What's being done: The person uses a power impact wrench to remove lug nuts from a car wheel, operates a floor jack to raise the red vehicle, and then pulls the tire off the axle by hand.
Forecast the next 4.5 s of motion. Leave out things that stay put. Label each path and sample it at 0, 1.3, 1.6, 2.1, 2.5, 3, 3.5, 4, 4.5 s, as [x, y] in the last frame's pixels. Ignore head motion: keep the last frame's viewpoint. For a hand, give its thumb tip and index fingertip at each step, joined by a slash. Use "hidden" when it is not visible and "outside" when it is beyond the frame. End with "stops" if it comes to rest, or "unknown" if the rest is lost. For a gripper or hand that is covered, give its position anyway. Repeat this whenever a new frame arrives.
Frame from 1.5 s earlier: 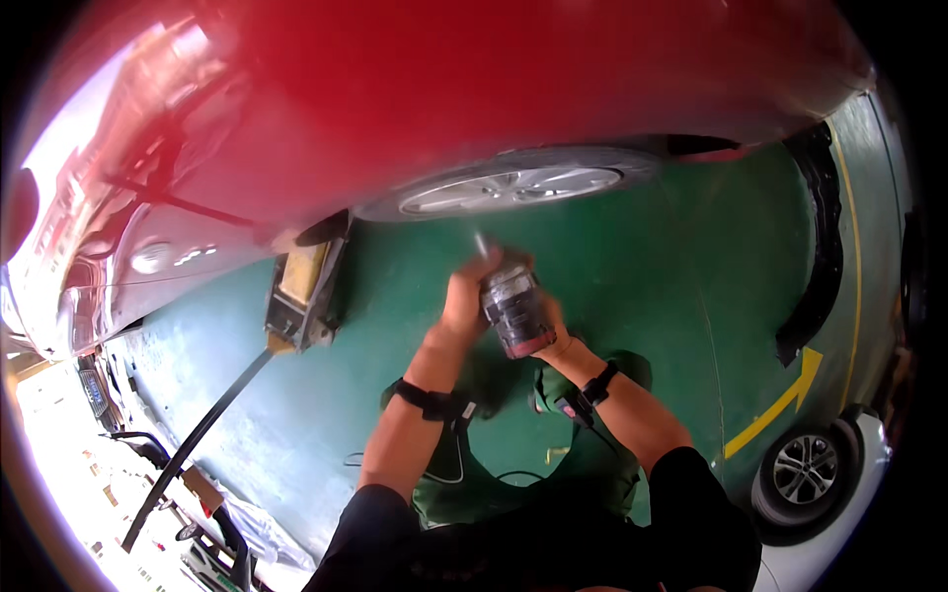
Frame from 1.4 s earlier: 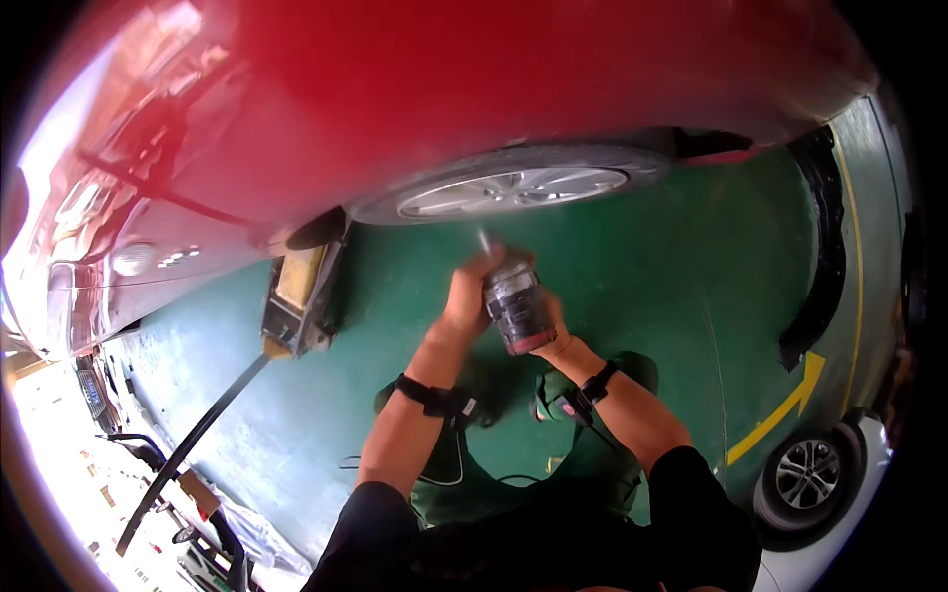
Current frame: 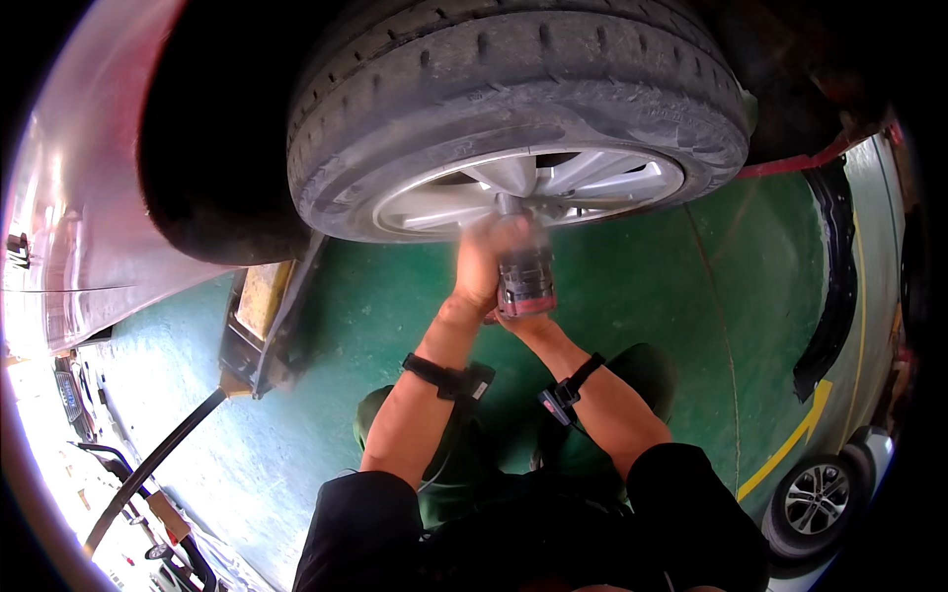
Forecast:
red and black impact wrench: [523, 271] [537, 287] [568, 260] stops
left hand: [517, 220]/[529, 221] [520, 219]/[544, 236] [551, 205]/[573, 218] [555, 209]/[573, 212] [574, 217]/[571, 213] [572, 217]/[573, 212] [559, 197]/[574, 209] [554, 200]/[572, 214] [554, 192]/[577, 209]
right hand: [483, 284]/[489, 256] [499, 288]/[517, 257] [526, 274]/[544, 240] [537, 273]/[555, 245] [528, 269]/[537, 250] [518, 274]/[534, 237] [528, 264]/[539, 234] [528, 268]/[540, 242] [533, 267]/[548, 240]

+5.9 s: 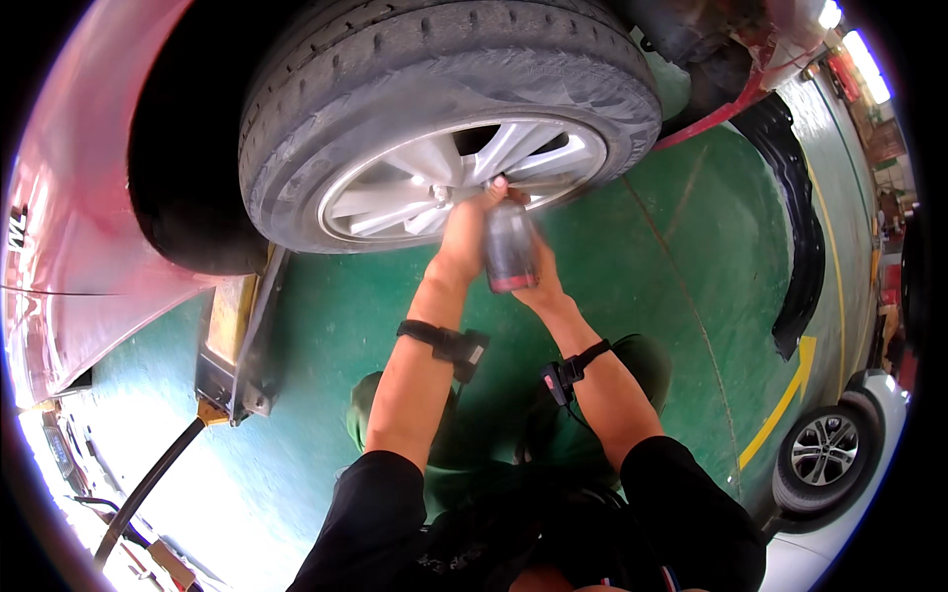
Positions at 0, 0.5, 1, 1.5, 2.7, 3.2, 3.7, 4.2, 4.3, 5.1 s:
red and black impact wrench: [508, 246] [511, 246] [508, 246] [514, 244] [528, 267] [505, 256] stops
left hand: [501, 182]/[518, 200] [510, 199]/[521, 202] [506, 202]/[515, 197] [497, 185]/[517, 190] [506, 204]/[520, 220] [493, 208]/[510, 217] [499, 216]/[511, 220] [485, 199]/[496, 205] [485, 199]/[497, 202] [501, 223]/[505, 218]
right hand: [495, 257]/[504, 228] [516, 251]/[534, 233] [512, 254]/[531, 234] [485, 265]/[492, 241] [484, 267]/[498, 234] [482, 277]/[487, 256] [491, 266]/[502, 249] [486, 266]/[490, 247] [488, 264]/[492, 245] [471, 273]/[475, 250]

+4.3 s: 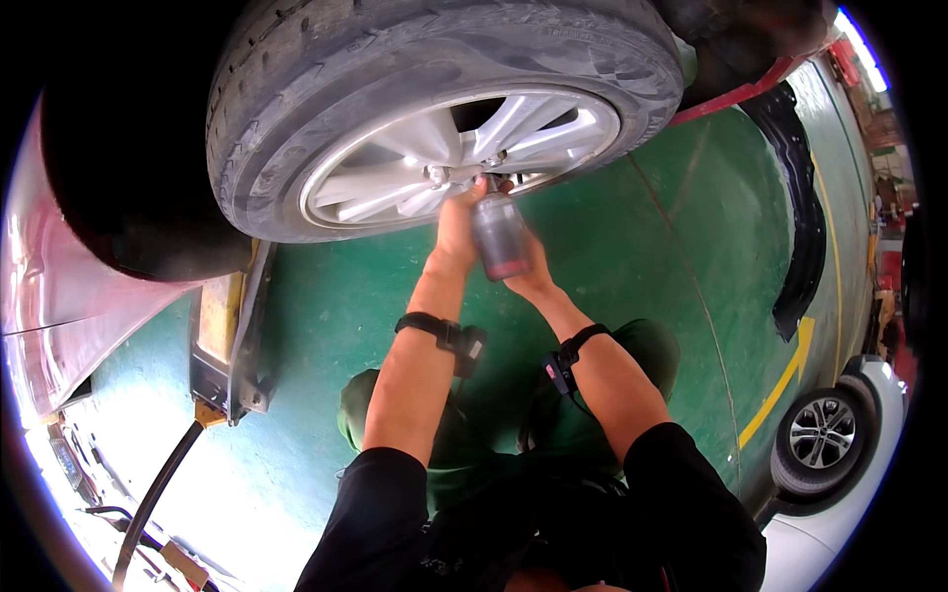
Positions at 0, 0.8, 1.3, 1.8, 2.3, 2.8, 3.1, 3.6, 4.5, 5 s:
left hand: [486, 177]/[499, 181] [505, 203]/[508, 197] [497, 186]/[509, 194] [481, 178]/[501, 192] [490, 177]/[507, 192] [484, 178]/[502, 188] [475, 176]/[502, 183] [476, 195]/[485, 197] [523, 233]/[478, 209] [502, 195]/[496, 197]
right hand: [490, 247]/[494, 226] [472, 256]/[476, 231] [483, 255]/[487, 239] [486, 252]/[489, 236] [497, 249]/[502, 225] [493, 249]/[495, 228] [486, 251]/[488, 235] [450, 255]/[455, 232] [464, 239]/[459, 230] [468, 250]/[467, 242]

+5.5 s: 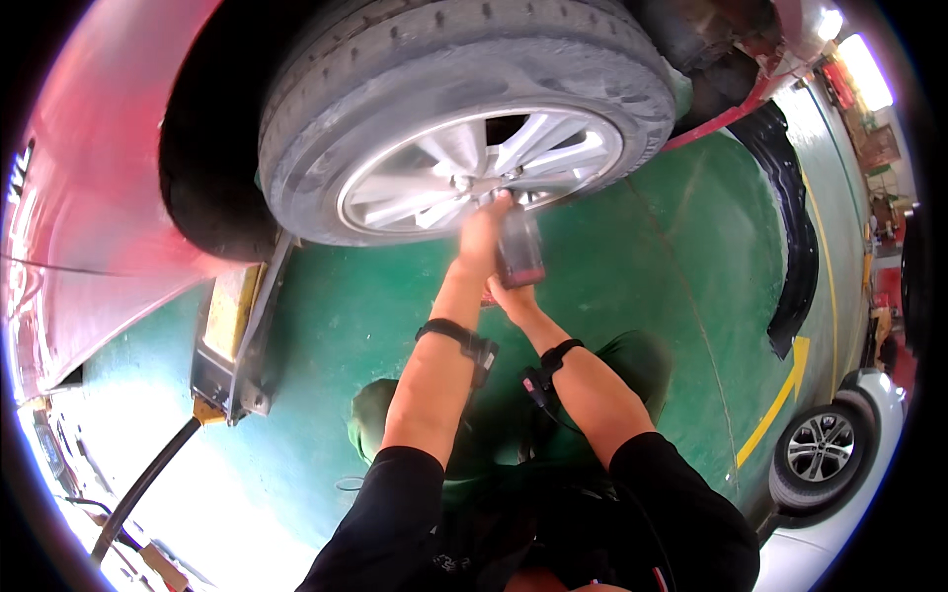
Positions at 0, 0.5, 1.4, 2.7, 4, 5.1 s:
red and black impact wrench: [517, 246] [510, 247] [517, 247] [467, 255] stops
left hand: [494, 194]/[502, 206] [490, 196]/[502, 206] [492, 196]/[507, 209] [460, 212]/[471, 209] [472, 223]/[470, 213] [466, 219]/[467, 211]
right hand: [477, 267]/[484, 250] [479, 269]/[489, 250] [506, 262]/[510, 245] [466, 264]/[471, 245] [442, 272]/[446, 246] [446, 265]/[451, 250]

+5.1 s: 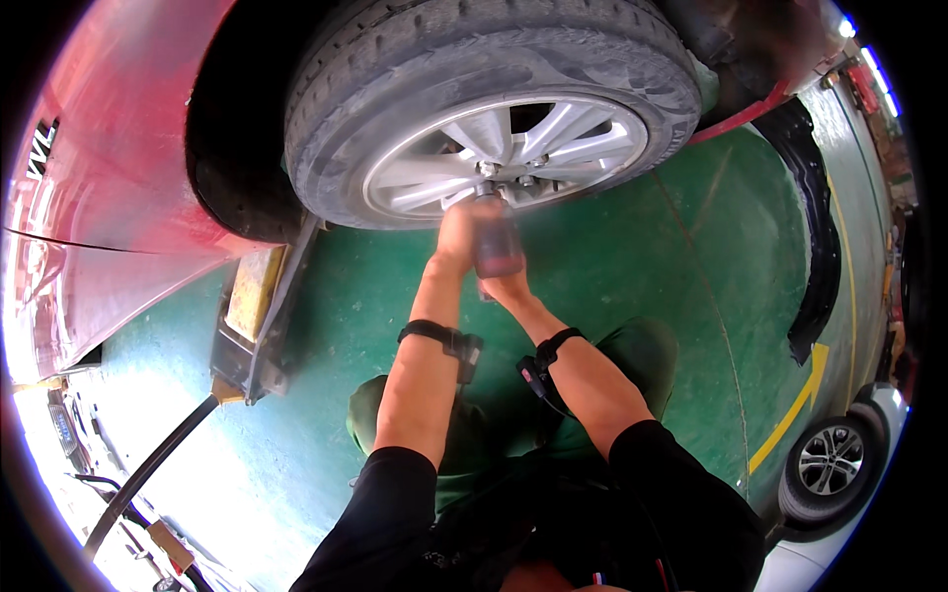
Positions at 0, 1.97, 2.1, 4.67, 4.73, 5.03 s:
red and black impact wrench: [495, 240] [511, 226] [489, 242] [324, 361] stops
yellow floor jack with long handle: [249, 326] [249, 326] [249, 326] [136, 444] [109, 453] [94, 476]
left hand: [497, 207]/[498, 199] [498, 200]/[478, 190] [496, 218]/[461, 211] unknown
right hand: [475, 252]/[481, 237] [512, 224]/[498, 209] [506, 262]/[505, 247] [194, 582]/[195, 579] [167, 583]/[169, 580] unknown

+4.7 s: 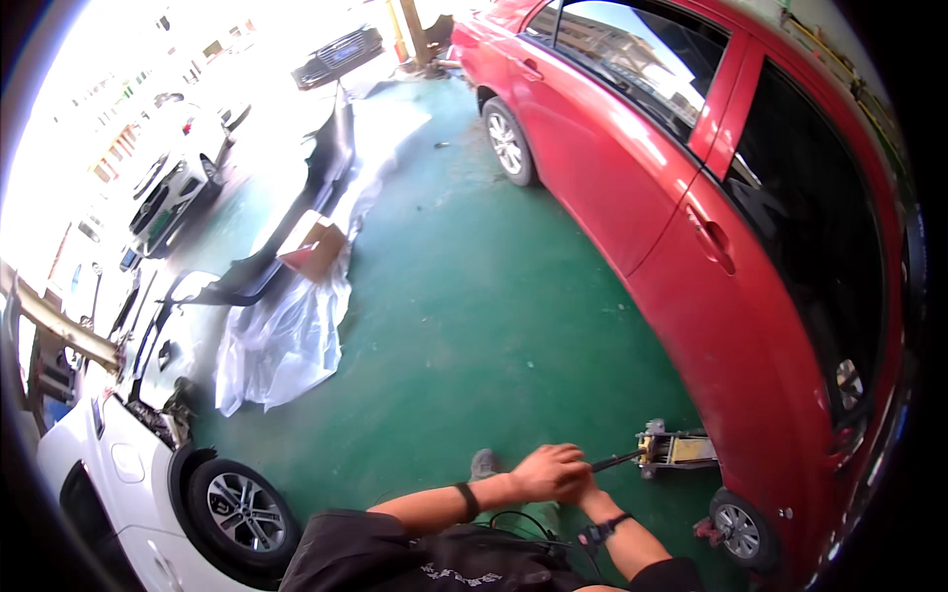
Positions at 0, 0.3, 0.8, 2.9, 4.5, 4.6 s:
yellow floor jack with long handle: [674, 450] [672, 442] [692, 451] [714, 461] [702, 433] [698, 439]
left hand: [574, 484]/[587, 466] [682, 502]/[691, 489] [498, 445]/[492, 434] [625, 493]/[618, 480] [657, 500]/[636, 484] [644, 496]/[622, 477]
right hand: [536, 467]/[538, 467] [596, 458]/[596, 456] [476, 457]/[480, 456] [587, 480]/[588, 473] [599, 487]/[607, 482] [589, 482]/[598, 479]

